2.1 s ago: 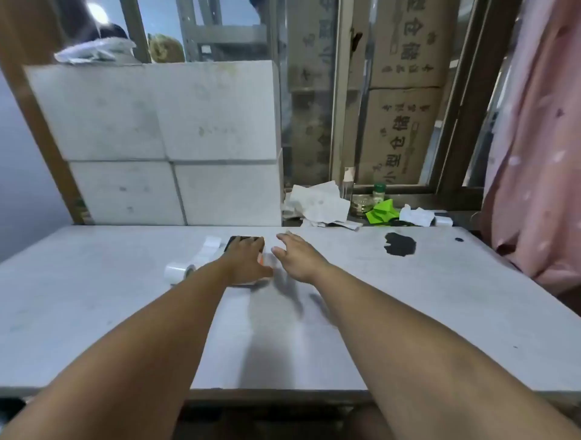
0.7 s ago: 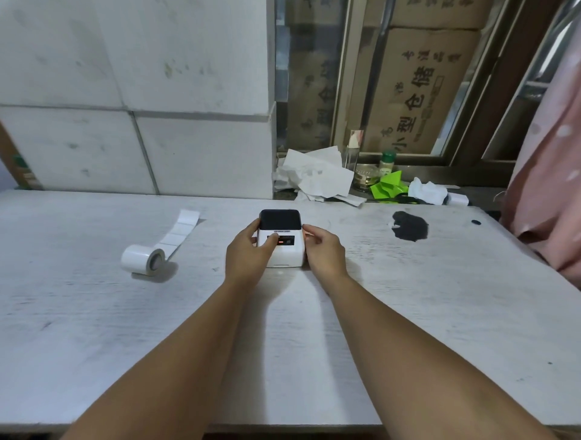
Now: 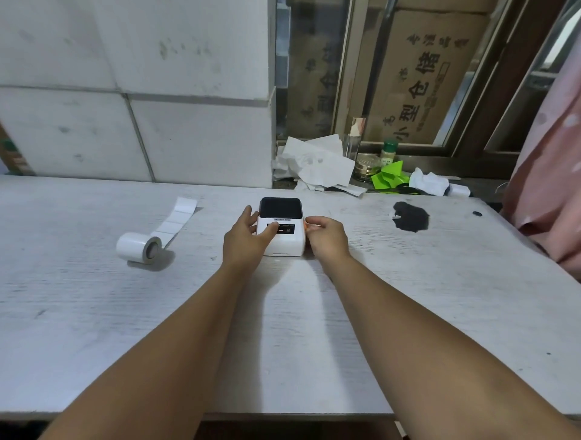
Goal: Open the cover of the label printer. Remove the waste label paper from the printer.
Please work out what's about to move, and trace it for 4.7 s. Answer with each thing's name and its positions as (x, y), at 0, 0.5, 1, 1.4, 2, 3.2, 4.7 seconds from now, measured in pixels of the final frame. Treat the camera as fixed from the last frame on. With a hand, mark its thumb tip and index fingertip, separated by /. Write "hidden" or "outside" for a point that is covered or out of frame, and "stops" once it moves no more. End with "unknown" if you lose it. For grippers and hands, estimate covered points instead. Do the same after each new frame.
white label printer with black cover: (281, 226) (279, 225) (279, 232) (283, 234) (282, 231) (282, 236) (270, 237)
left hand: (276, 221)/(247, 204) (276, 222)/(244, 206) (267, 218)/(258, 220) (268, 219)/(263, 221) (266, 224)/(265, 198) (274, 223)/(277, 222) (248, 215)/(258, 210)
right hand: (304, 226)/(301, 220) (307, 232)/(299, 226) (310, 224)/(304, 224) (302, 223)/(304, 220) (299, 193)/(301, 212) (280, 229)/(275, 234) (251, 215)/(252, 207)

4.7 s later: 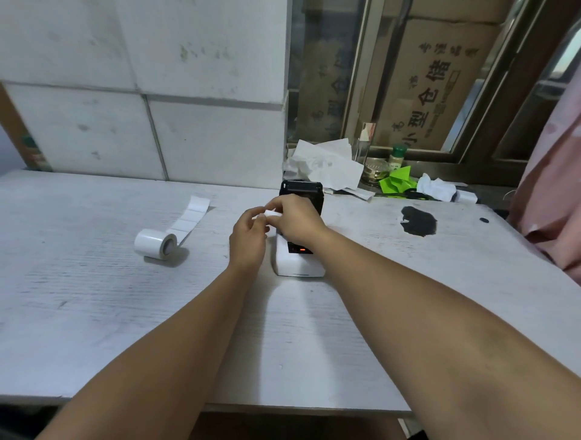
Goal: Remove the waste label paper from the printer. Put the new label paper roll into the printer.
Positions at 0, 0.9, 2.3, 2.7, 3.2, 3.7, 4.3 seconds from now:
large white label paper roll: (155, 244) (176, 229) (212, 194) (217, 188) (222, 192) (276, 194) (295, 193)
small white waste label roll: (273, 214) (215, 239) hidden hidden hidden hidden hidden
left hand: (261, 215)/(272, 210) (188, 240)/(158, 210) (233, 185)/(191, 174) (240, 180)/(197, 173) (244, 197)/(204, 169) (277, 205)/(268, 189) (287, 175)/(291, 186)
right hand: (265, 215)/(265, 207) (227, 234)/(226, 225) (236, 196)/(233, 193) (240, 192)/(229, 178) (233, 196)/(233, 186) (278, 191)/(267, 185) (294, 176)/(290, 179)

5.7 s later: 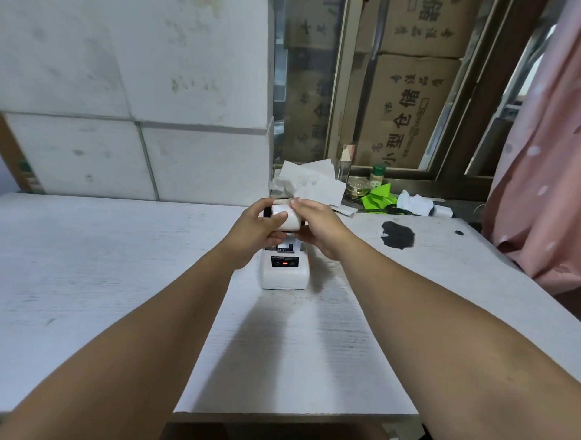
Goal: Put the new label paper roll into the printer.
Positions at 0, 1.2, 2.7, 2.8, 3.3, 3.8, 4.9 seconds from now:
large white label paper roll: (286, 217) (296, 222) (277, 237) (277, 237) (273, 238) (277, 237) (270, 244)
left hand: (286, 212)/(286, 204) (301, 245)/(285, 260) (304, 277)/(296, 245) (304, 276)/(296, 245) (305, 276)/(296, 243) (303, 276)/(296, 242) (296, 281)/(293, 241)
right hand: (290, 201)/(282, 207) (295, 215)/(296, 207) (281, 241)/(269, 222) (280, 243)/(270, 224) (276, 245)/(286, 240) (277, 244)/(277, 238) (276, 250)/(271, 242)

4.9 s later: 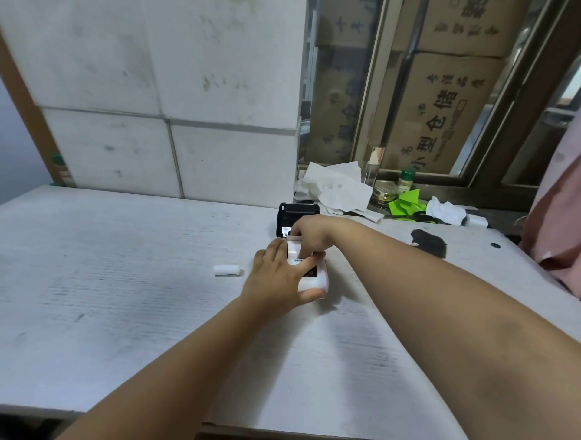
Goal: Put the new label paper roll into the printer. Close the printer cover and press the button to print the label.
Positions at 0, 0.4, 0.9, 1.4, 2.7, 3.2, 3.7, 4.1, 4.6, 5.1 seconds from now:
white label printer with black cover: (309, 265) (305, 263) (306, 262) (305, 264) (293, 258) stops
left hand: (324, 290)/(320, 247) (319, 289)/(306, 253) (315, 288)/(301, 260) (317, 288)/(300, 250) (289, 246)/(290, 236) (283, 260)/(292, 245) (277, 263)/(290, 249) (285, 260)/(285, 239) (304, 270)/(282, 230) (301, 278)/(281, 232)
right hand: (303, 256)/(297, 247) (295, 246)/(291, 240) (303, 234)/(298, 235) (311, 219)/(305, 225) (296, 227)/(299, 231) (304, 197)/(304, 185) (301, 207)/(300, 222) (302, 229)/(296, 222) (302, 237)/(297, 225) (302, 240)/(297, 228)

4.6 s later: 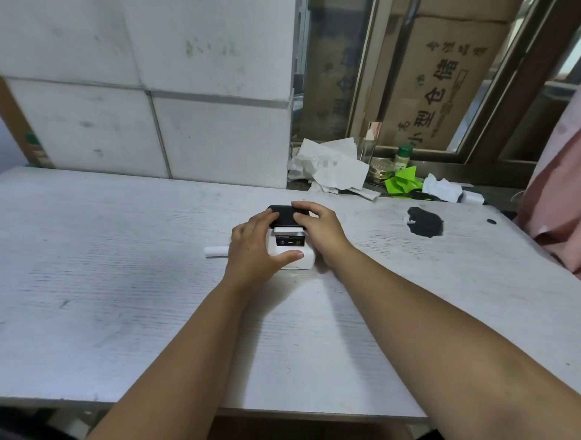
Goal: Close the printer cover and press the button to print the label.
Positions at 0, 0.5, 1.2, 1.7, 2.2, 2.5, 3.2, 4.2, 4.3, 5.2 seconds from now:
right hand: (297, 215)/(291, 204) (298, 218)/(292, 206) (301, 215)/(302, 204) (313, 244)/(313, 210) (305, 243)/(310, 211) (307, 242)/(312, 206) (308, 243)/(314, 208) stops

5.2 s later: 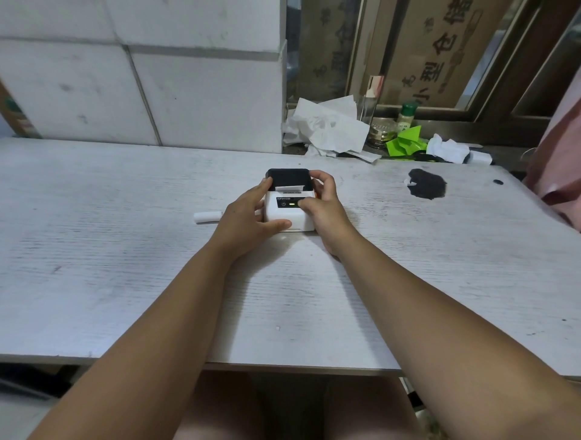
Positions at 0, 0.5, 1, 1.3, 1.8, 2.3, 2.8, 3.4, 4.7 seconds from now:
left hand: (289, 222)/(269, 174) (288, 222)/(268, 175) (287, 221)/(268, 174) (287, 221)/(269, 174) (286, 217)/(270, 175) (282, 198)/(272, 176) (282, 196)/(273, 171) (280, 198)/(271, 170) (283, 202)/(273, 170)
right hand: (301, 204)/(307, 172) (302, 204)/(307, 174) (301, 200)/(306, 175) (300, 206)/(307, 175) (301, 204)/(306, 173) (300, 204)/(305, 176) (300, 204)/(305, 176) (301, 204)/(305, 177) (296, 201)/(295, 182)

